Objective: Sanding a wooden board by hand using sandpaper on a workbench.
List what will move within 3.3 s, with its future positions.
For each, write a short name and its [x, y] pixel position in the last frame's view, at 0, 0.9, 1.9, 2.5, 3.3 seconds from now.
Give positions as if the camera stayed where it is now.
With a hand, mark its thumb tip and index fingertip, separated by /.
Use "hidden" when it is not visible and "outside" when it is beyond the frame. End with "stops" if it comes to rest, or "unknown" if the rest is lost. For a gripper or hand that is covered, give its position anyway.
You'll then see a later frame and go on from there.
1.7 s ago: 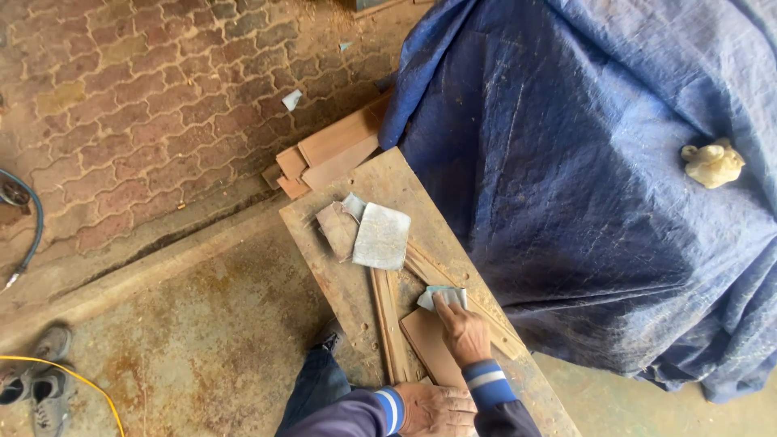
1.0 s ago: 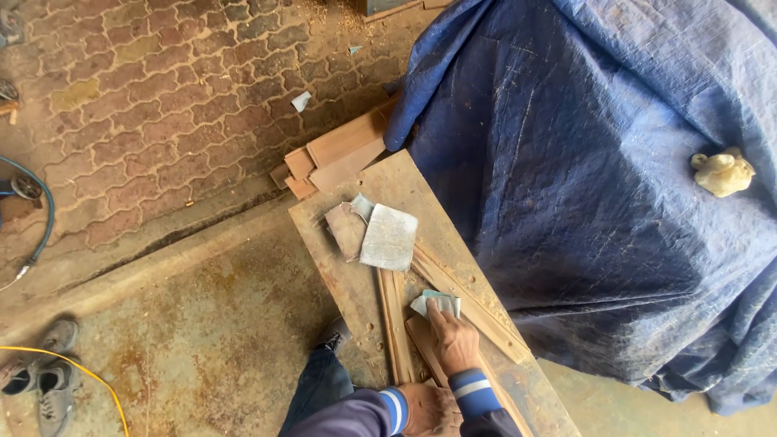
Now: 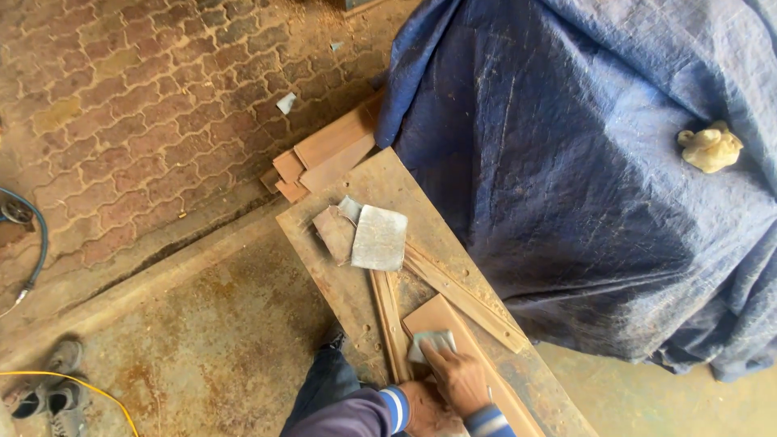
small folded sandpaper piece: [431, 346] [458, 322] [507, 395] outside [460, 375]
right hand: [431, 362]/[420, 335] [449, 328]/[453, 309] [491, 402]/[497, 389] outside/[520, 429] [450, 393]/[454, 387]

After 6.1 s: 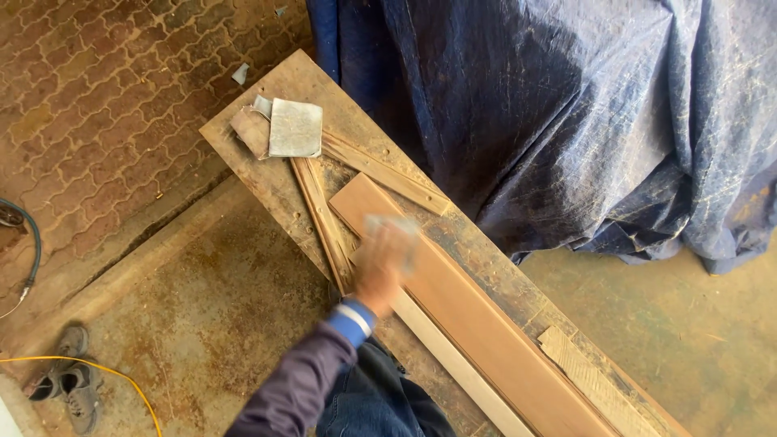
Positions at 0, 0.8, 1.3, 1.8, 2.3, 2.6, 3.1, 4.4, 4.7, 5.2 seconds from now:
small folded sandpaper piece: hidden [473, 261] [376, 208] [397, 221] [430, 251] [486, 313] [497, 327] outside [487, 366] [498, 364]
grey square sandpaper sheet: [391, 244] [449, 307] [444, 316] [438, 324] [433, 333] [393, 301] [370, 226] [351, 213] [358, 219] [364, 236]
left hand: [410, 264]/[420, 241] [429, 330]/[457, 300] unknown

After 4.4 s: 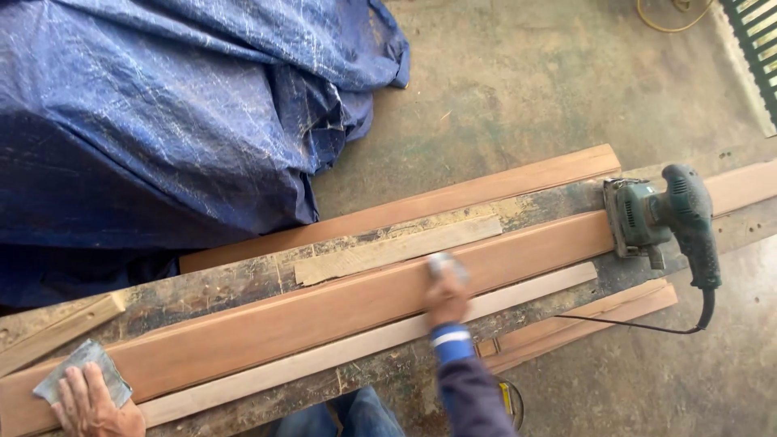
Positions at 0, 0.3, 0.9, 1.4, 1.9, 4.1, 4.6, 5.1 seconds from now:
small folded sandpaper piece: [446, 267] [340, 315] [339, 305] [418, 270] [512, 247] [299, 334] [324, 326] [193, 349]
grey square sandpaper sheet: [84, 379] [92, 376] [111, 382] [293, 341] [297, 341] [80, 385] [11, 388] [24, 376]
left hand: [118, 385]/[94, 371] [133, 384]/[96, 358] [159, 383]/[120, 358] [327, 350]/[289, 324] [328, 350]/[297, 322] [104, 387]/[80, 376] [33, 391]/[19, 379] [55, 377]/[32, 369]
right hand: [441, 272]/[440, 264] [350, 330]/[345, 329] [351, 316]/[338, 299] [424, 280]/[410, 271] [515, 261]/[501, 249] [292, 360]/[271, 343] [332, 348]/[311, 327] [215, 361]/[199, 346]

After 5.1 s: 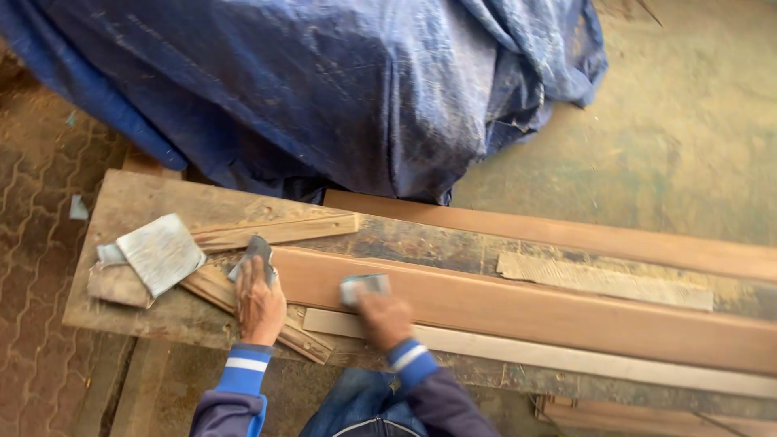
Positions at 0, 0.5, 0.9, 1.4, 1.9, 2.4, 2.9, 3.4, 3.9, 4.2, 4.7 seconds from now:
small folded sandpaper piece: [364, 289] [455, 307] [641, 347] [670, 345] [689, 345] [644, 330] [582, 306] [564, 303] [671, 334] [702, 342] [626, 334]
grey square sandpaper sheet: [254, 260] [251, 263] [393, 285] [487, 293] [494, 294] [486, 294] [482, 294] [482, 292] [484, 292] [485, 293] [492, 296]
left hand: [275, 270]/[256, 256] [276, 273]/[256, 258] [407, 301]/[398, 271] [492, 313]/[498, 280] [498, 312]/[504, 281] [491, 312]/[496, 280] [486, 314]/[491, 282] [484, 311]/[492, 279] [487, 313]/[492, 279] [491, 314]/[496, 280] [497, 313]/[502, 283]
right hand: [378, 307]/[371, 288] [476, 325]/[474, 309] [618, 348]/[617, 339] [658, 349]/[655, 340] [686, 351]/[681, 342] [647, 343]/[643, 331] [594, 316]/[591, 306] [571, 315]/[570, 299] [663, 342]/[666, 330] [682, 341]/[685, 334] [634, 349]/[628, 337]

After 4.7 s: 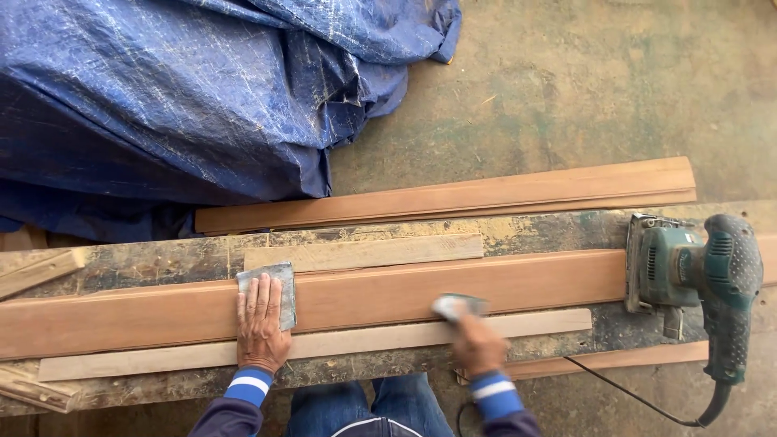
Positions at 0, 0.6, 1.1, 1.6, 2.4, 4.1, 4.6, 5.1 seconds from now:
small folded sandpaper piece: [458, 307] [528, 313] [511, 317] [565, 287] [461, 282] hidden hidden [327, 308]
grey square sandpaper sheet: [267, 296] [267, 297] [266, 297] [262, 297] [267, 290] [63, 295] [15, 302] [28, 313]
left hand: [283, 313]/[276, 279] [279, 315]/[275, 279] [279, 314]/[274, 279] [280, 312]/[271, 278] [282, 314]/[272, 273] [88, 316]/[59, 280] [41, 321]/[21, 280] [44, 337]/[27, 292]
right hand: [466, 323]/[459, 310] [506, 320]/[507, 307] [497, 325]/[498, 315] [538, 289]/[540, 282] [457, 297]/[458, 285] unknown

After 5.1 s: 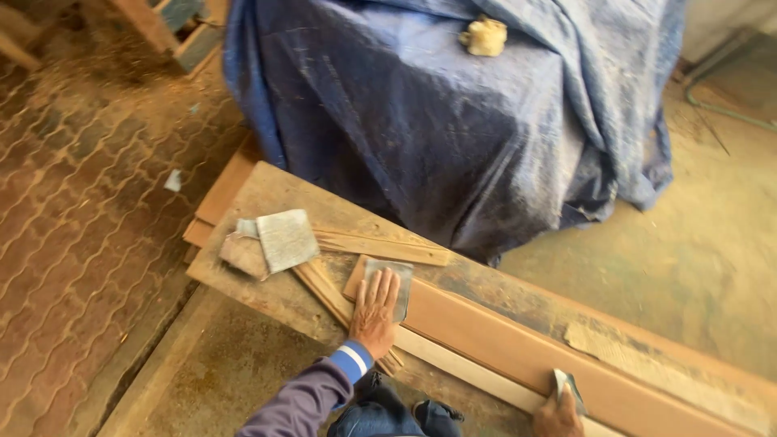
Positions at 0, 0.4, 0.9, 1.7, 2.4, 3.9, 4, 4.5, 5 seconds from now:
small folded sandpaper piece: [568, 390] [545, 387] [515, 373] [465, 351] [592, 409] [687, 414] [613, 388] outside outside
grey square sandpaper sheet: [386, 289] [466, 317] [424, 270] [414, 281] [469, 324] [469, 320] [473, 319] [449, 306] [669, 421]
left hand: [385, 313]/[399, 274] [450, 336]/[475, 316] [418, 282]/[422, 272] [396, 296]/[415, 271] [456, 347]/[477, 315] [466, 348]/[481, 313] [468, 345]/[482, 312] [455, 336]/[457, 308] [645, 427]/[679, 417]
right hand: [551, 396]/[557, 385] [536, 403]/[538, 379] [372, 313]/[368, 293] [474, 378]/[463, 346] [586, 424]/[578, 398] [646, 417]/[643, 404] [601, 402]/[598, 395] outside/[675, 434] outside

